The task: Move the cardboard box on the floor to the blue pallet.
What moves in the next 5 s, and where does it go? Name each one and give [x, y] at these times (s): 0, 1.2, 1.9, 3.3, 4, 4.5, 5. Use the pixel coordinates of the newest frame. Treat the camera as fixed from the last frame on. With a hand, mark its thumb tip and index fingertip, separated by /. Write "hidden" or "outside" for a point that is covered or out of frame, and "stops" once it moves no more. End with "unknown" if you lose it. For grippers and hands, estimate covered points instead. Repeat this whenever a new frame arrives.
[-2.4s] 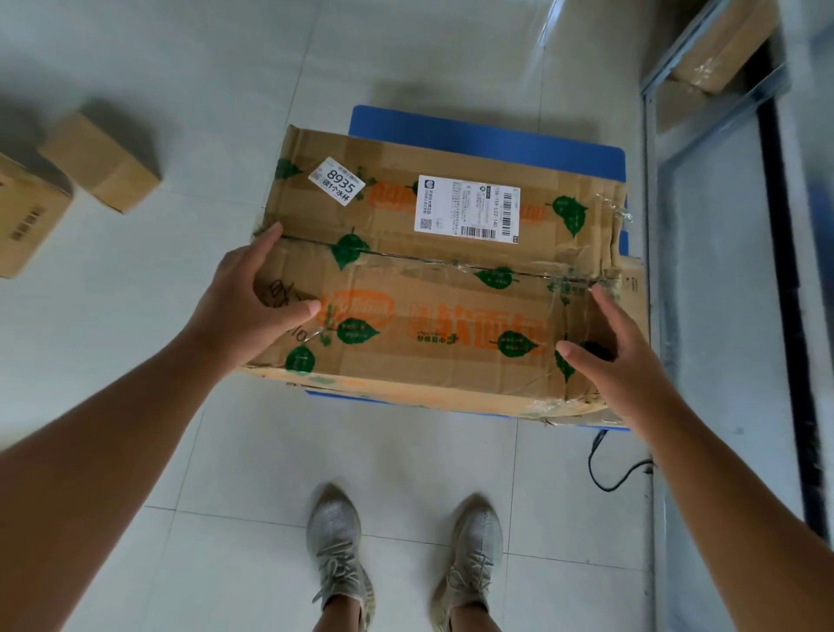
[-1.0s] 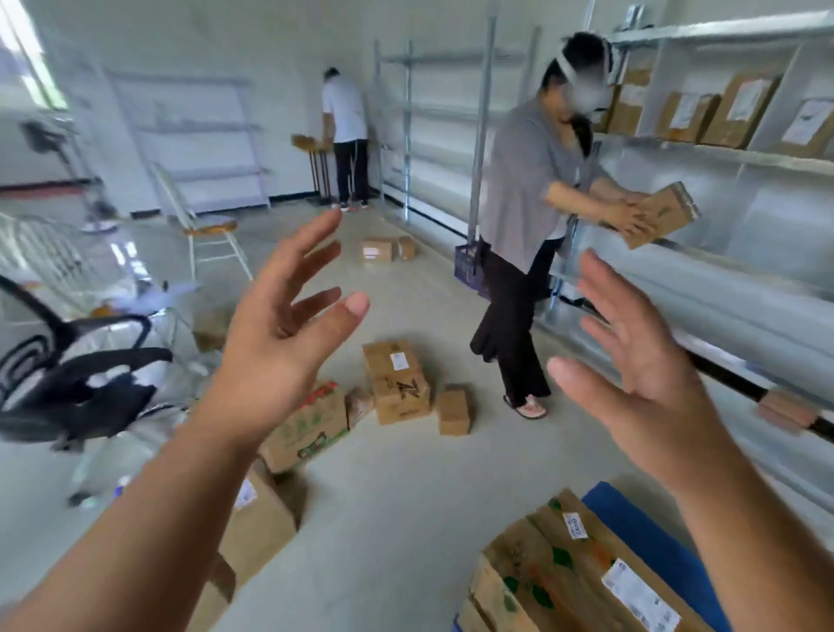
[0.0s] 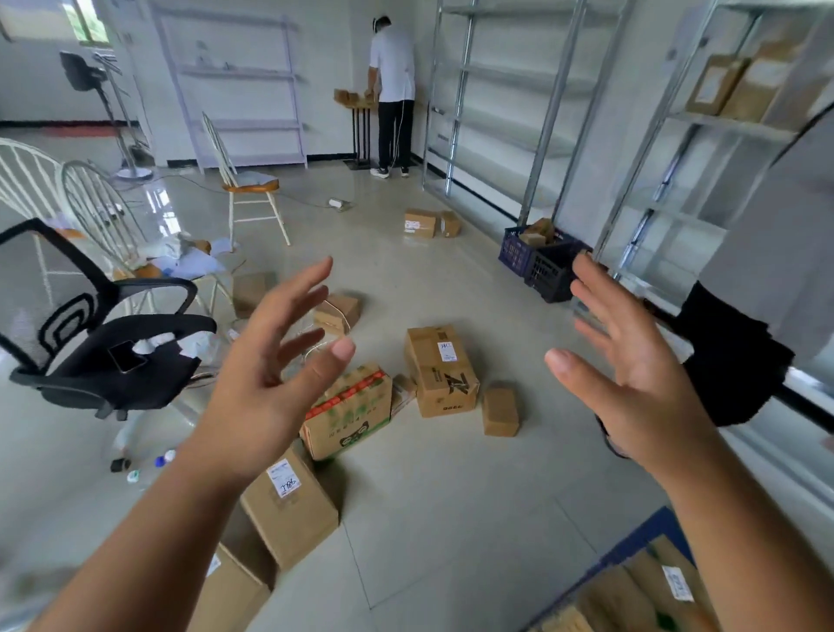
cardboard box with large black logo: [440, 369] [440, 369] [440, 369] [446, 367] [544, 294] [627, 209] [682, 216]
left hand: [344, 348]/[331, 267] [468, 225]/[468, 217] [452, 289]/[452, 286] [429, 339]/[426, 327] [500, 268]/[502, 247] [560, 186]/[571, 157] [601, 179]/[626, 134]
right hand: [556, 355]/[580, 259] [512, 243]/[529, 231] [471, 318]/[486, 316] [465, 373]/[483, 367] [552, 289]/[579, 273] [617, 201]/[672, 181] [664, 213]/[753, 179]

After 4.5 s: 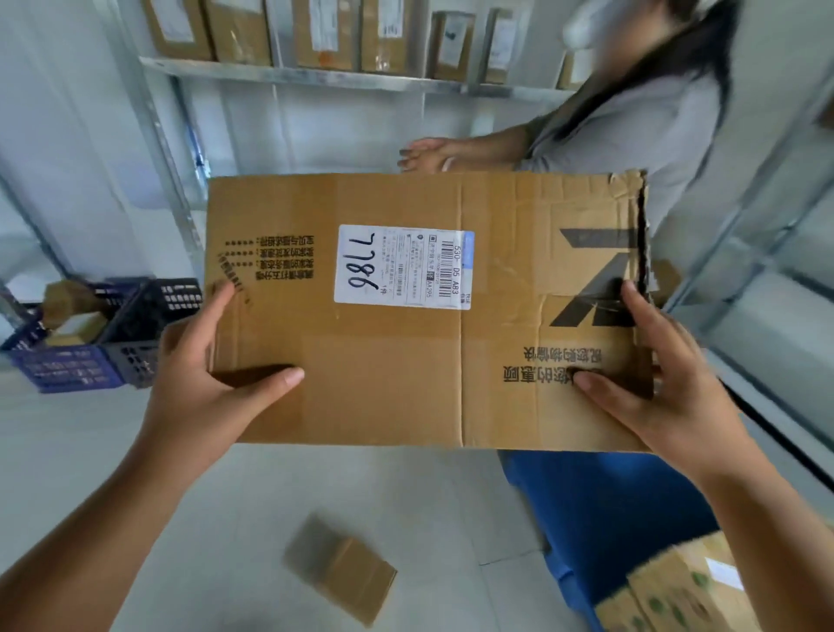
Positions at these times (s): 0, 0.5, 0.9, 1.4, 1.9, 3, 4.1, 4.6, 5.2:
cardboard box with large black logo: [430, 310] outside outside outside outside [648, 480] [644, 510] stops
left hand: [301, 376]/[230, 279] [643, 407]/[578, 236] [832, 405]/[776, 256] [773, 348]/[724, 262] [779, 392]/[723, 330] [631, 508]/[586, 479] [633, 548]/[591, 511] stops
right hand: [589, 380]/[633, 278] outside outside outside outside [704, 490]/[689, 450] [704, 519]/[673, 471] [714, 526]/[681, 477] [712, 525]/[685, 475]

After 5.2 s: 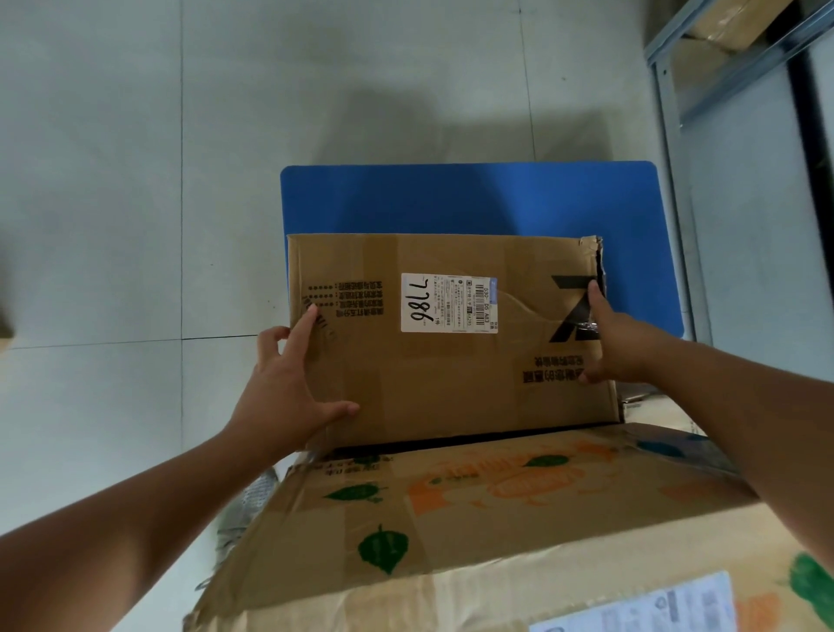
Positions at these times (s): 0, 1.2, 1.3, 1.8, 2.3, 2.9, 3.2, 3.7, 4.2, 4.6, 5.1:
cardboard box with large black logo: [450, 336] [506, 380] stops

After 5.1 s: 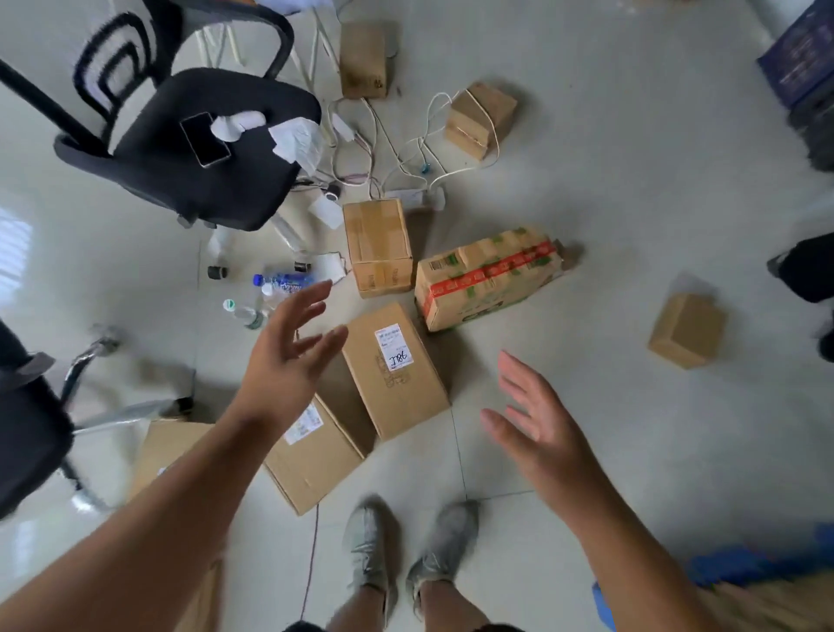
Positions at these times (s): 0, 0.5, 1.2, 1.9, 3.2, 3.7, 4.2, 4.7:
cardboard box with rack drawing: [395, 369] [395, 369] [415, 386] [563, 413] hidden hidden hidden outside
left hand: [351, 325]/[336, 284] [379, 349]/[379, 325] [378, 376]/[376, 335] [507, 408]/[506, 344] unknown
right hand: [487, 419]/[499, 352] [419, 420]/[440, 399] [440, 415]/[476, 397] [623, 470]/[680, 447] unknown

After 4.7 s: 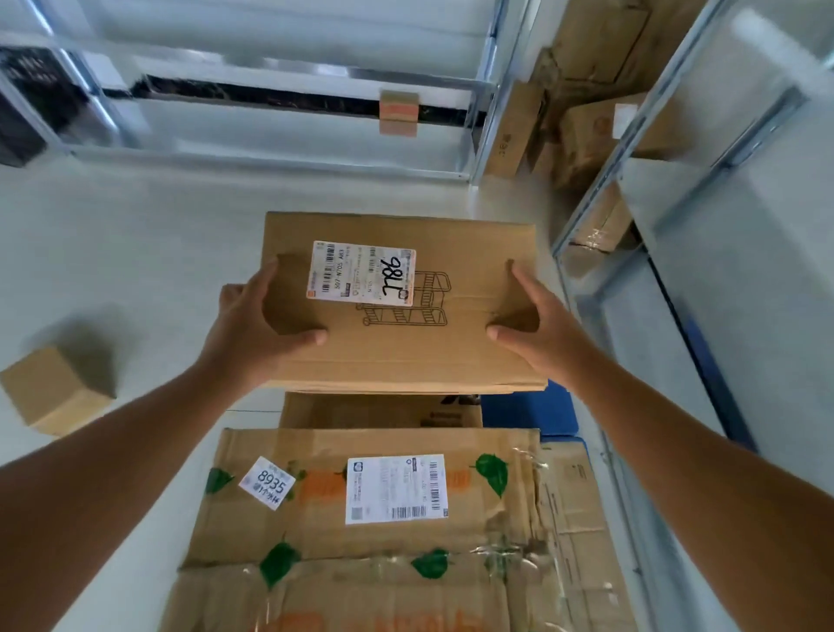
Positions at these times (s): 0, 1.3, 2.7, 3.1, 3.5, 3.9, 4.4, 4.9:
cardboard box with rack drawing: [401, 302] [372, 375] [328, 444] [328, 444] hidden hidden hidden hidden
left hand: [327, 339]/[274, 261] [322, 367]/[309, 327] unknown
right hand: [486, 337]/[513, 265] [442, 364]/[459, 321] unknown

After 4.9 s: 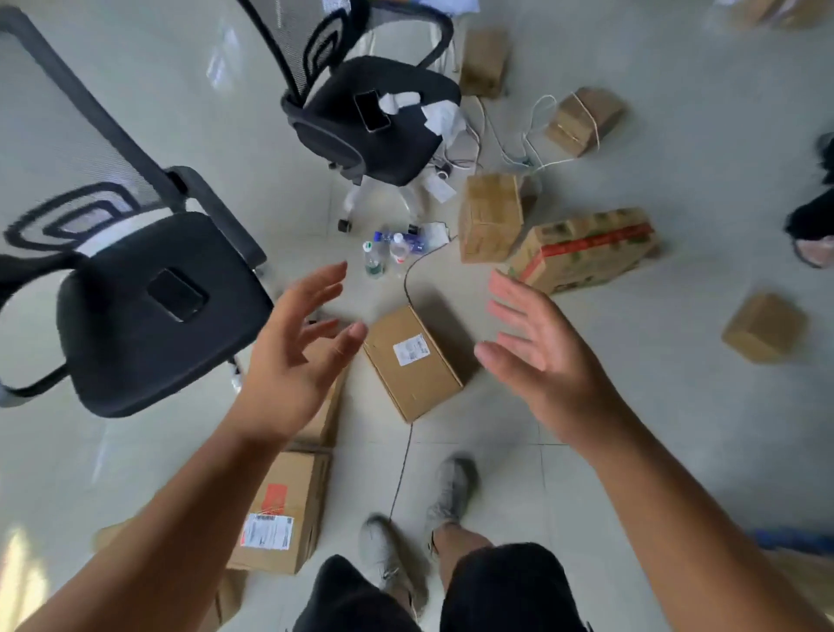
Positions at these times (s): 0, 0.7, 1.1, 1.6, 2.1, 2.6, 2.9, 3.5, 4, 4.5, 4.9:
plain cardboard box with QR label: [412, 362] [412, 362] [412, 362] [414, 360] [426, 382] [491, 345] [586, 324] hidden hidden hidden hidden
left hand: [362, 320]/[345, 270] [272, 424]/[254, 407] [350, 370]/[341, 356] [384, 359]/[377, 331] [391, 382]/[380, 343] [439, 356]/[430, 310] [512, 337]/[507, 262] unknown
right hand: [482, 348]/[491, 274] [312, 398]/[309, 365] [378, 402]/[382, 379] [414, 404]/[432, 390] [439, 401]/[465, 379] [518, 367]/[539, 337] [628, 374]/[690, 334] unknown

